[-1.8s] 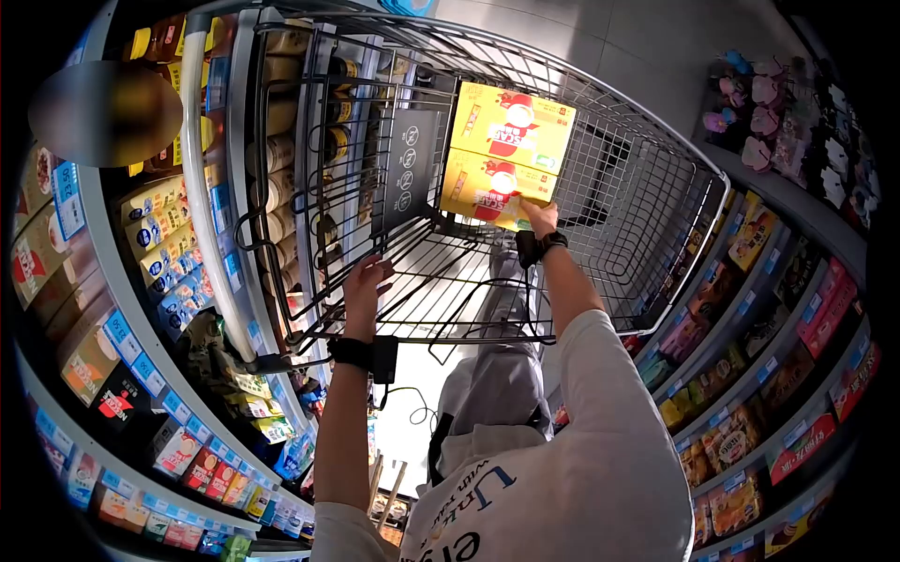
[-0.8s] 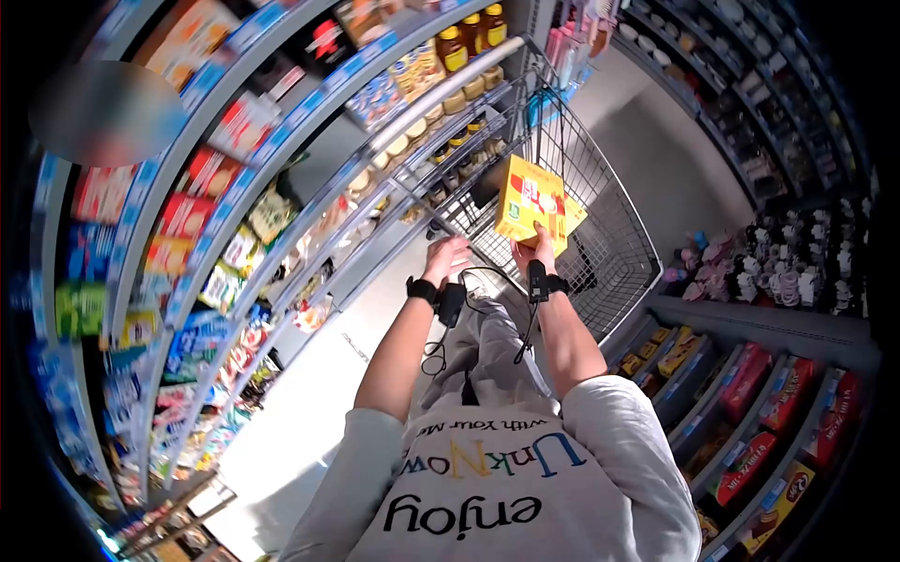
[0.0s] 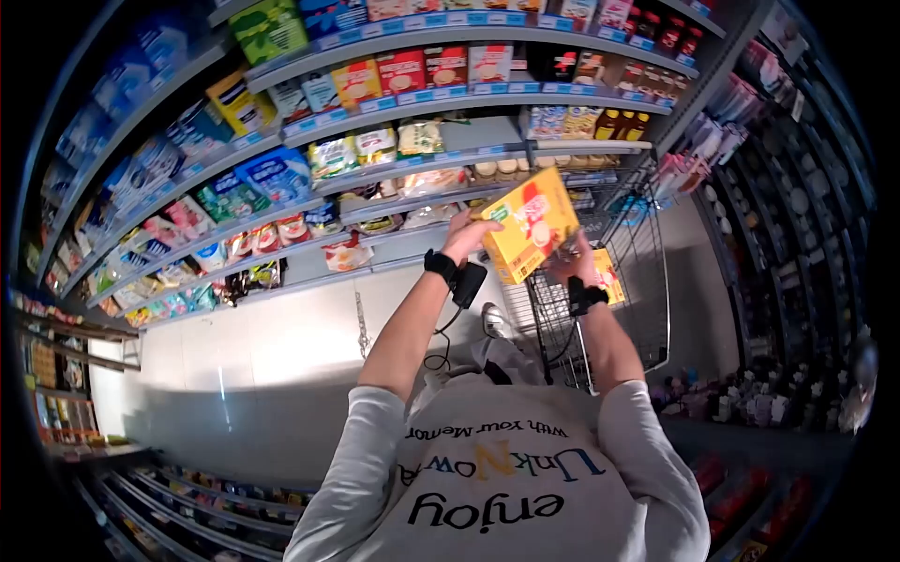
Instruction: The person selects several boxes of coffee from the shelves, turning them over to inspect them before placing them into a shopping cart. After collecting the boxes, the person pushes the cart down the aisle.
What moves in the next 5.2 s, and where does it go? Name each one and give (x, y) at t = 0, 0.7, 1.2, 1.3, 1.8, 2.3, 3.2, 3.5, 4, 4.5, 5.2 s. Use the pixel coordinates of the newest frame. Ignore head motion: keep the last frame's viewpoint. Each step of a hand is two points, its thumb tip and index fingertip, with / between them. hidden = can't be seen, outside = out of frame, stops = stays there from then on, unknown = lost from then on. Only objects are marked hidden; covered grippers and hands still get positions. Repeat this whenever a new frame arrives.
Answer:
yellow Nescafe coffee box: (530, 225) (478, 197) (463, 157) (462, 134) outside outside outside stops
yellow Nescafe coffee box: (606, 275) (606, 275) (606, 275) (606, 275) (606, 275) (606, 275) (606, 275) (606, 275) (606, 275) (604, 272) (565, 290)
left hand: (502, 220)/(494, 212) (413, 196)/(432, 203) (417, 163)/(409, 151) (419, 144)/(405, 129) outside outside (450, 34)/(443, 12) (532, 175)/(536, 165) (593, 266)/(592, 266) (586, 265)/(580, 268) (591, 283)/(586, 285)
right hand: (584, 228)/(564, 233) (549, 195)/(535, 188) (524, 154)/(519, 142) (519, 132)/(520, 113) outside outside (561, 134)/(560, 128) (618, 245)/(617, 245) (623, 304)/(620, 305) (619, 289)/(630, 284) (574, 298)/(585, 313)

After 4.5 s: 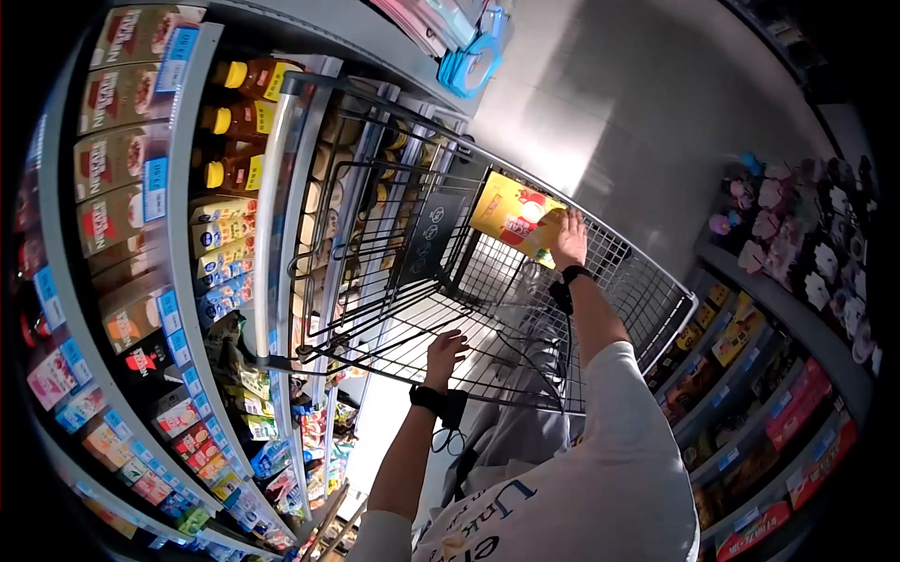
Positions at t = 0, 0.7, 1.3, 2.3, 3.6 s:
yellow Nescafe coffee box: (517, 218) (501, 270) (489, 287) (348, 431) (271, 481)
left hand: (459, 335)/(461, 328) (488, 341)/(490, 331) (447, 358)/(451, 348) (335, 487)/(331, 474) (283, 530)/(269, 518)
right hand: (555, 229)/(565, 204) (513, 289)/(545, 278) (489, 306)/(505, 298) (367, 473)/(366, 455) (280, 524)/(268, 508)

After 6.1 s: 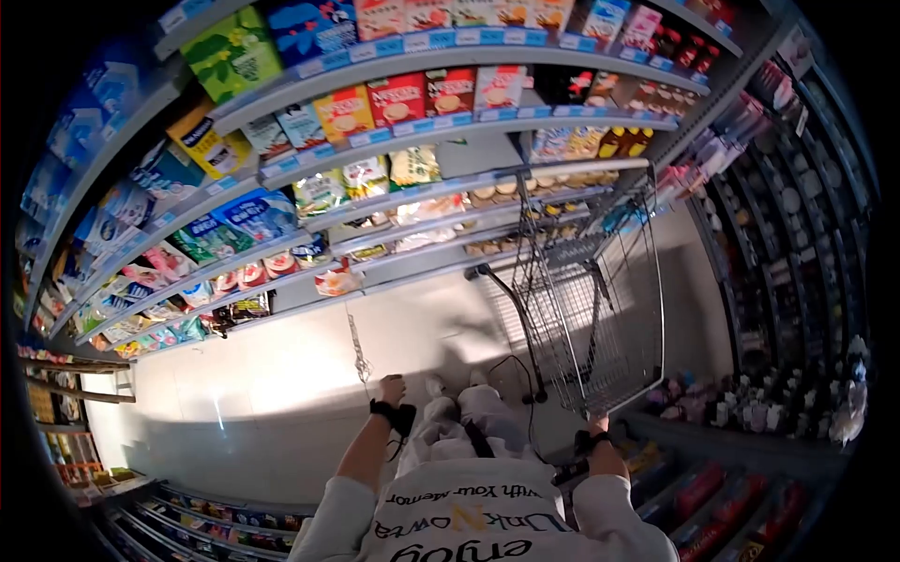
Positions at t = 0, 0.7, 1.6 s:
wire shopping cart: (588, 295) (577, 314) (509, 348)
left hand: (397, 371)/(401, 368) (398, 458)/(398, 453) (364, 465)/(371, 460)
right hand: (588, 407)/(594, 405) (530, 414)/(545, 398) (504, 459)/(498, 454)

